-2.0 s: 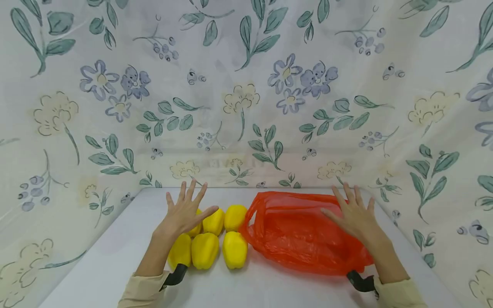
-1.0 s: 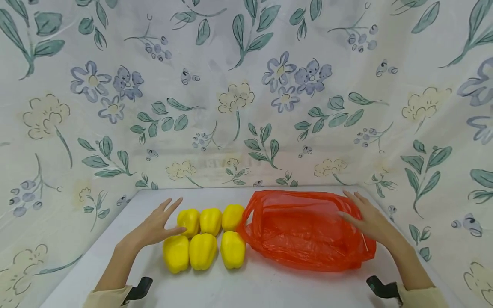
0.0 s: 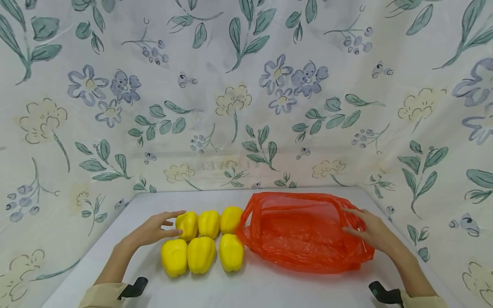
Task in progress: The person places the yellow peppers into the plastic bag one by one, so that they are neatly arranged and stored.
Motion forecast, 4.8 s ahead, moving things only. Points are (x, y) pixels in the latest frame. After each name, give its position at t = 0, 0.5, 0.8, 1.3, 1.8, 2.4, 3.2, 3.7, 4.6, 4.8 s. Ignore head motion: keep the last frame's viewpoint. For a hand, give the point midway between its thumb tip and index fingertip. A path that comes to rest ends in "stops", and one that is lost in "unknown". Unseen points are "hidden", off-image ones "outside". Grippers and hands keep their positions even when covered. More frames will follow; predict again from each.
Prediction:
yellow bell pepper: (186, 225) (187, 223) (187, 222) (187, 221) (185, 213) (197, 201) (237, 194) (271, 193) (313, 218) (316, 220)
left hand: (179, 222) (181, 223) (182, 221) (182, 220) (179, 212) (190, 201) (230, 194) (264, 194) (307, 218) (311, 221)

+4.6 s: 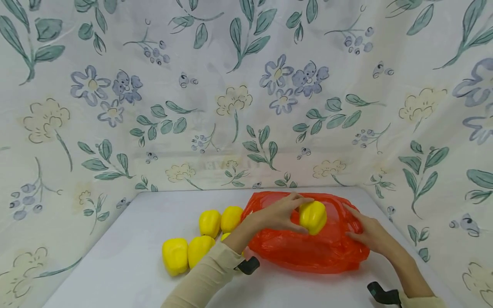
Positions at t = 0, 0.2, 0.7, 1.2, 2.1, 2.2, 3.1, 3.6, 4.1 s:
yellow bell pepper: (313, 217) (316, 220) (323, 222) stops
left hand: (307, 218) (311, 220) (318, 222) (322, 219) (318, 220) (314, 219) (250, 213) (204, 222) (180, 241)

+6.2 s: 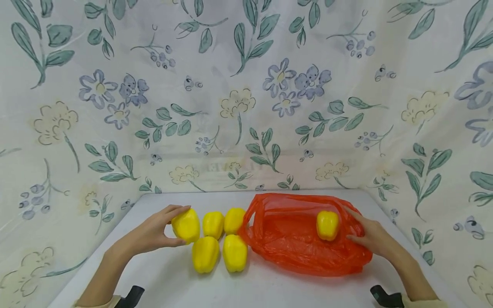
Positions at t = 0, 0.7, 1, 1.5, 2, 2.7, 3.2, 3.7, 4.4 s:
yellow bell pepper: (186, 226) (227, 215) (243, 215) (277, 223) (295, 227) (302, 225) (303, 222) stops
left hand: (185, 226) (224, 216) (241, 215) (275, 223) (293, 228) (300, 224) (300, 220) (301, 220) (270, 224)

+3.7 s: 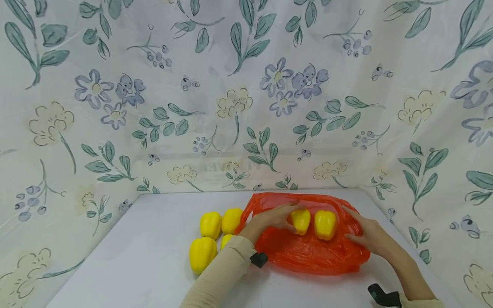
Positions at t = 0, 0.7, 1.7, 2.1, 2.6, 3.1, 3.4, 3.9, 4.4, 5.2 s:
yellow bell pepper: (202, 254) (202, 254) (202, 254) (203, 256) (203, 252) (206, 254) (204, 253) (203, 245) (213, 236) (246, 227)
left hand: (298, 220) (268, 224) (199, 245) (199, 252) (199, 254) (200, 255) (200, 254) (198, 244) (206, 234) (240, 225)

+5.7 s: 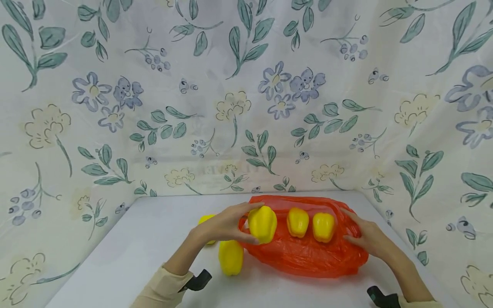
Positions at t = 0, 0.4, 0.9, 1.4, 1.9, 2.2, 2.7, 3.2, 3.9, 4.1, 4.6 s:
yellow bell pepper: (263, 224) (270, 223) (275, 222) (275, 221) (275, 221) (275, 220) stops
left hand: (258, 223) (267, 223) (272, 221) (272, 220) (271, 220) (272, 218) (271, 217) (270, 214) (253, 215) (244, 218) (224, 232)

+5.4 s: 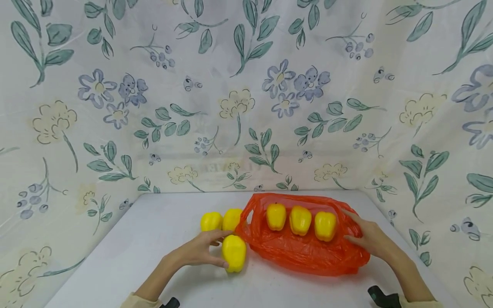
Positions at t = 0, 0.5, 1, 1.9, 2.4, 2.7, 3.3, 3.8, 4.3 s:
yellow bell pepper: (234, 253) (234, 253) (233, 252) (248, 255) (269, 246) (288, 235) (305, 231) (320, 242) (331, 248)
left hand: (227, 248) (228, 249) (227, 248) (239, 250) (261, 241) (280, 232) (297, 228) (310, 237) (324, 245)

